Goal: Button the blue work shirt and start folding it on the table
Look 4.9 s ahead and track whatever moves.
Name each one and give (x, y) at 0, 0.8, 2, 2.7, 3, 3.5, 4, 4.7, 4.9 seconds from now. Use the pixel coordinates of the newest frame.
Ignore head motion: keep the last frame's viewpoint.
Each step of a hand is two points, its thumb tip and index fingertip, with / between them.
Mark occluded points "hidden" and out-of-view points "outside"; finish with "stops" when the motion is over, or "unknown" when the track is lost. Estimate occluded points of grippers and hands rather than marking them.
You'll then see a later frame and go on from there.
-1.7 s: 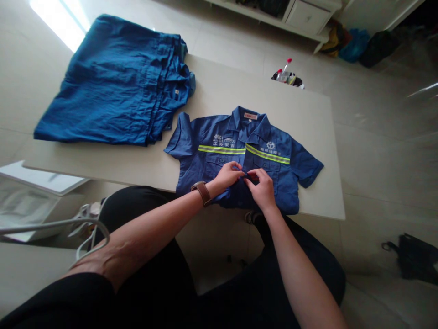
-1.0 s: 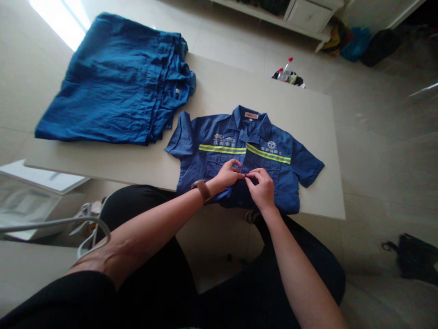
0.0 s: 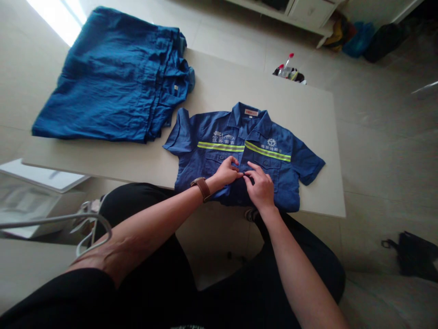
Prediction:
navy blue work shirt with reflective stripe: (243, 166) (243, 169) (242, 170) (242, 175) (244, 178) stops
left hand: (243, 176)/(239, 165) (241, 181)/(244, 170) (236, 185)/(244, 171) (241, 178)/(243, 172) (243, 176)/(245, 177) (245, 172)/(245, 177) stops
right hand: (245, 176)/(243, 175) (245, 175)/(247, 176) (244, 174)/(240, 164) (251, 177)/(254, 169) (250, 179)/(255, 167) (247, 179)/(253, 166) (251, 174)/(253, 165) (250, 175)/(249, 168) (249, 175)/(248, 170)

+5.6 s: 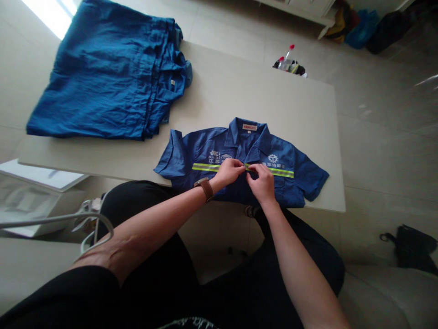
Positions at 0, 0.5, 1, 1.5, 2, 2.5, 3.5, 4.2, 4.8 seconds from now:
navy blue work shirt with reflective stripe: (243, 177) (242, 178) (241, 179) (241, 179) (242, 179) (241, 179) (238, 182) (238, 158) (237, 119)
left hand: (245, 169)/(245, 172) (246, 170)/(242, 175) (244, 167)/(241, 173) (245, 166)/(238, 172) (249, 165)/(241, 171) (252, 166)/(243, 172) (191, 142)/(191, 133) (169, 88)/(170, 91) (206, 143)/(208, 126)
right hand: (249, 173)/(247, 171) (249, 171)/(246, 174) (249, 171)/(244, 173) (246, 174)/(243, 177) (248, 171)/(250, 175) (246, 172)/(250, 174) (291, 164)/(293, 157) (324, 137)/(323, 138) (261, 159)/(260, 148)

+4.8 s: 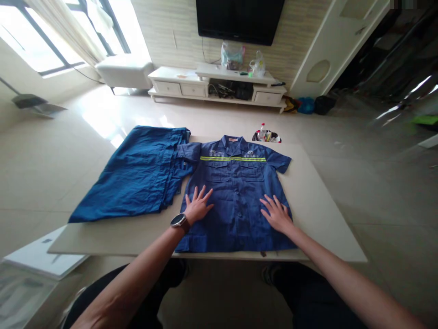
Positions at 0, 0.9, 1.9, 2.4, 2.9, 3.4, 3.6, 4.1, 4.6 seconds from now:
navy blue work shirt with reflective stripe: (234, 187) (243, 204) (243, 204) (242, 205) (241, 206) (244, 207) stops
left hand: (212, 205)/(212, 190) (213, 177)/(212, 169) (199, 177)/(201, 166) (217, 203)/(222, 190) (220, 230)/(230, 211) (220, 231)/(231, 211) stops
right hand: (262, 211)/(259, 201) (284, 232)/(279, 218) (277, 252)/(271, 236) unknown

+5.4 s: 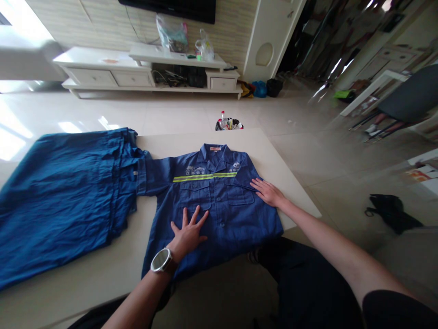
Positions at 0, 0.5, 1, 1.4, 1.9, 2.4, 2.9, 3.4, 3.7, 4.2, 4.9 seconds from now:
navy blue work shirt with reflective stripe: (216, 206) (217, 204) (226, 198) (221, 200) (222, 200) (227, 197) (222, 197) stops
left hand: (203, 236)/(208, 212) (202, 237)/(208, 212) (212, 238)/(218, 215) (162, 192)/(156, 188) (165, 185)/(168, 180) (188, 201)/(194, 188) (189, 200)/(195, 189) (190, 201)/(197, 190) (188, 202)/(196, 192) (193, 207)/(194, 192) (190, 204)/(192, 191)
right hand: (257, 193)/(249, 184) (244, 165)/(246, 157) (242, 162)/(244, 155) (217, 201)/(215, 198) (215, 239)/(215, 239) (213, 243)/(212, 243) (214, 242)/(213, 241) (218, 246)/(214, 240) (219, 247)/(215, 241) (220, 246)/(212, 236) (225, 239)/(221, 219)

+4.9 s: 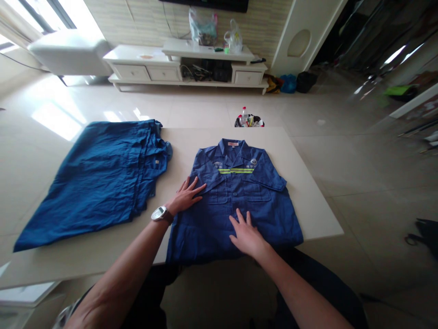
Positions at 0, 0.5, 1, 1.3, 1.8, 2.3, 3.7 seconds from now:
navy blue work shirt with reflective stripe: (231, 196) (231, 196) (231, 196) (231, 196) (219, 186) (225, 191) (223, 286)
left hand: (202, 197)/(205, 185) (200, 193)/(200, 179) (204, 195)/(201, 178) (191, 191)/(190, 180) (185, 228)/(172, 234) (183, 231)/(180, 217) (99, 303)/(119, 283)
right hand: (231, 237)/(229, 217) (232, 237)/(229, 217) (231, 237)/(228, 216) (231, 229)/(228, 210) (232, 193)/(231, 181) (281, 223)/(288, 220) (368, 268)/(350, 249)

